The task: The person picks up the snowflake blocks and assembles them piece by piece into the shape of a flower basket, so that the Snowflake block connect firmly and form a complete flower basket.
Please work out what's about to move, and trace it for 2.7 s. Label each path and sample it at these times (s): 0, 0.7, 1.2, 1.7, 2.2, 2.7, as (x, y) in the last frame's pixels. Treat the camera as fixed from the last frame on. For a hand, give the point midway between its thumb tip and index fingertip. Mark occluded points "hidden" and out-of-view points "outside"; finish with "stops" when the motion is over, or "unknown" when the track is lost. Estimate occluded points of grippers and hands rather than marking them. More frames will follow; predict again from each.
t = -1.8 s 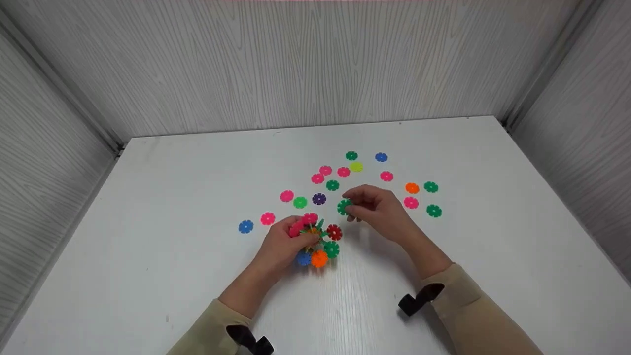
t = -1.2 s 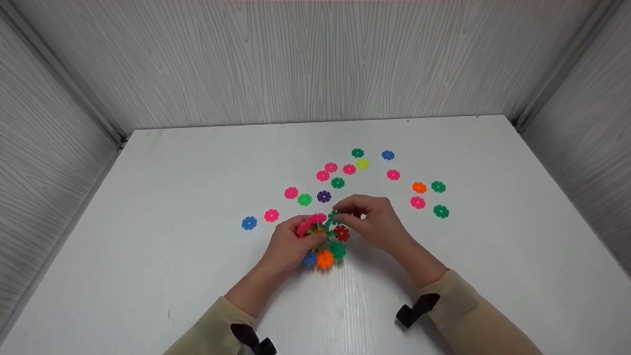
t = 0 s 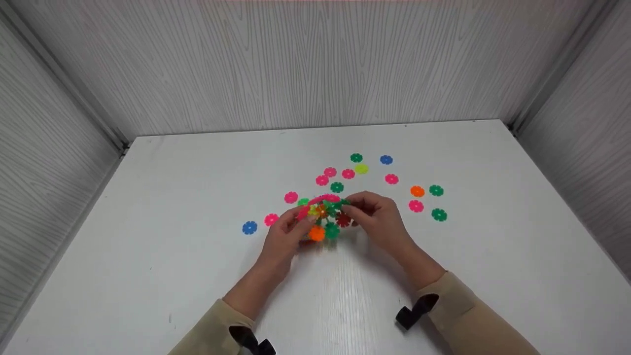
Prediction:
multicolored snowflake block basket: (323, 217) (323, 208) (328, 212) (323, 215) (312, 216) (300, 214)
left hand: (311, 209) (304, 202) (315, 208) (307, 202) (301, 197) (284, 192)
right hand: (337, 203) (337, 202) (335, 203) (332, 212) (326, 220) (341, 198)

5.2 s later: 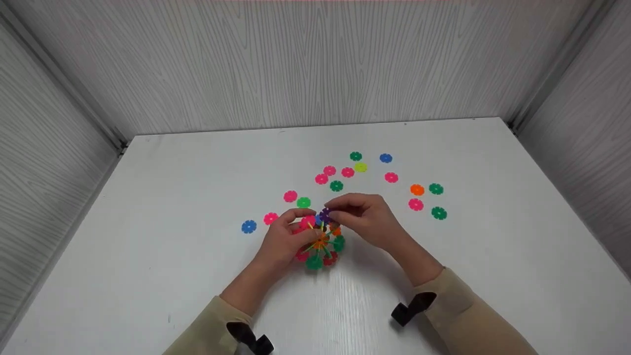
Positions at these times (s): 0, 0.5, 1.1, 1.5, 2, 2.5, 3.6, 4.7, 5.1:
multicolored snowflake block basket: (319, 243) (315, 246) (267, 210) (261, 208) (281, 213) (309, 232) (308, 240) (243, 198) (246, 197)
purple snowflake block: (325, 215) (319, 224) (265, 185) (259, 182) (272, 189) (300, 210) (307, 215) (229, 175) (232, 177)
light green snowflake block: (304, 202) (304, 202) (304, 202) (303, 202) (321, 214) (333, 204) (317, 218) (245, 172) (248, 173)
left hand: (315, 219) (314, 220) (259, 184) (252, 182) (273, 190) (308, 213) (309, 217) (238, 175) (241, 175)
right hand: (324, 206) (318, 214) (308, 194) (298, 196) (313, 211) (330, 197) (313, 210) (287, 187) (282, 190)

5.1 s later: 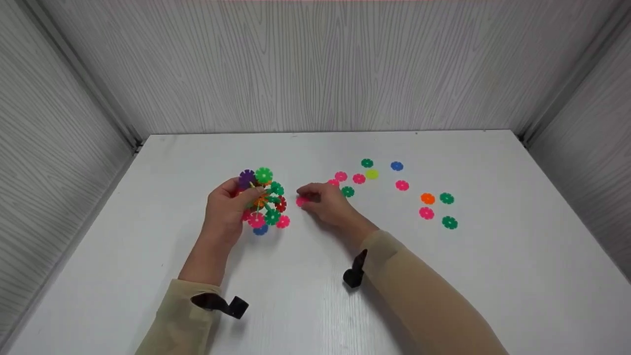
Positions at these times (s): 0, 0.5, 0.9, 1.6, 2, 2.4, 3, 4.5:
multicolored snowflake block basket: (260, 199) (283, 207) (306, 215) (317, 226) (321, 234) (320, 235) (318, 237) (272, 206)
purple snowflake block: (247, 178) (270, 187) (290, 196) (294, 218) (300, 223) (300, 224) (300, 224) (251, 216)
light green snowflake block: (263, 176) (287, 183) (305, 191) (306, 209) (315, 214) (316, 215) (317, 217) (252, 192)
pink snowflake block: (302, 201) (321, 224) (338, 219) (344, 210) (337, 208) (334, 212) (331, 217) (267, 183)
left hand: (256, 177) (278, 186) (298, 194) (313, 206) (321, 213) (320, 214) (318, 216) (263, 186)
right hand: (294, 194) (311, 220) (333, 213) (340, 201) (336, 201) (332, 206) (328, 210) (312, 197)

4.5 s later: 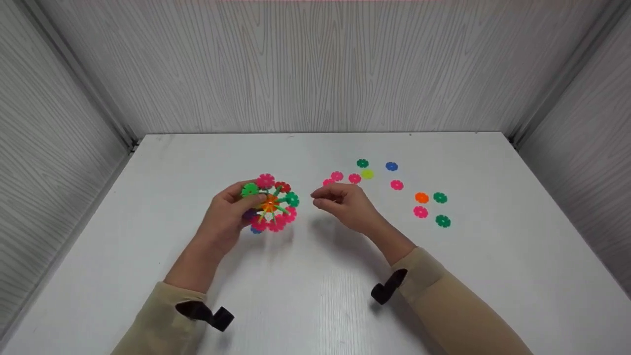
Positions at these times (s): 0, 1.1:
multicolored snowflake block basket: (270, 204) (254, 204)
purple snowflake block: (249, 214) (234, 213)
light green snowflake block: (250, 190) (232, 191)
pink snowflake block: (265, 181) (247, 181)
left hand: (261, 185) (246, 185)
right hand: (309, 196) (288, 219)

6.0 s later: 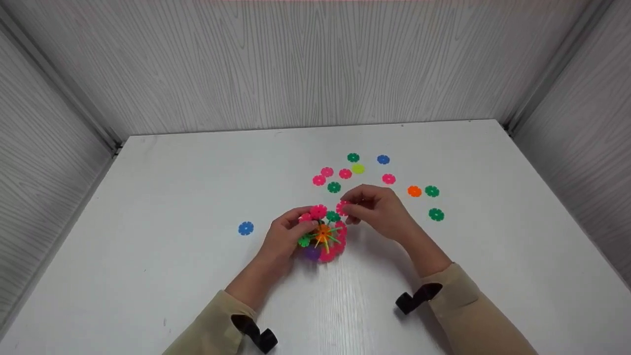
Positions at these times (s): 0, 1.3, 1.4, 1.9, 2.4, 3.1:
purple snowflake block: (312, 252) (316, 256) (316, 256) (339, 259) (333, 251) (331, 251)
light green snowflake block: (304, 241) (306, 247) (306, 246) (323, 254) (316, 248) (315, 248)
pink snowflake block: (342, 208) (329, 214) (329, 214) (331, 215) hidden hidden
right hand: (338, 201) (325, 208) (324, 208) (328, 203) (412, 169) (425, 184)

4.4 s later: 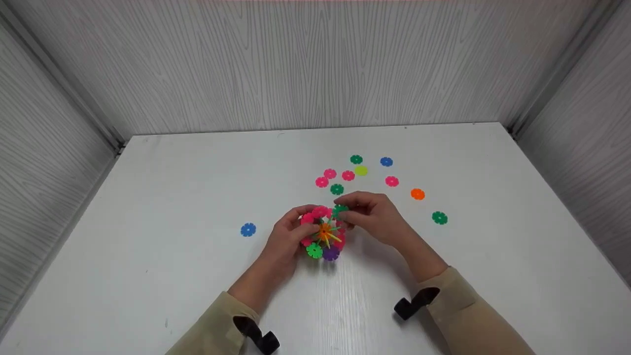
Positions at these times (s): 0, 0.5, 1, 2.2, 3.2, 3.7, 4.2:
multicolored snowflake block basket: (323, 233) (322, 234) (323, 234) (327, 239) (334, 243) (327, 232) (324, 231)
purple snowflake block: (330, 253) (330, 254) (332, 254) (335, 260) (351, 256) (344, 242) (342, 241)
light green snowflake block: (314, 251) (313, 253) (315, 253) (318, 258) (336, 263) (331, 251) (328, 249)
dark green snowflake block: (339, 211) (337, 211) (335, 212) (336, 218) (331, 220) (323, 210) (320, 209)
right hand: (333, 205) (331, 205) (331, 206) (330, 212) (331, 210) (409, 183) (435, 206)

